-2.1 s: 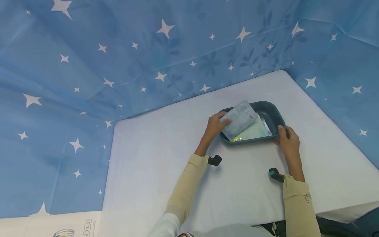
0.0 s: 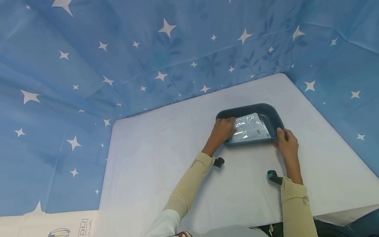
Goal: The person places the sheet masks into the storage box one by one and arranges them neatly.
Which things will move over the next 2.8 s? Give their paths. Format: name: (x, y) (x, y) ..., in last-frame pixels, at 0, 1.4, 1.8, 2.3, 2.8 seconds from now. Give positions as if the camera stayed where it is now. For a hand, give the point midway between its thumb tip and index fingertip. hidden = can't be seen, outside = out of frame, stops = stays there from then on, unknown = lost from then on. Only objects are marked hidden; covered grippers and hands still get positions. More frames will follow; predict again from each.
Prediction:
left hand: (239, 123) (231, 133) (231, 136) (225, 141) (216, 146)

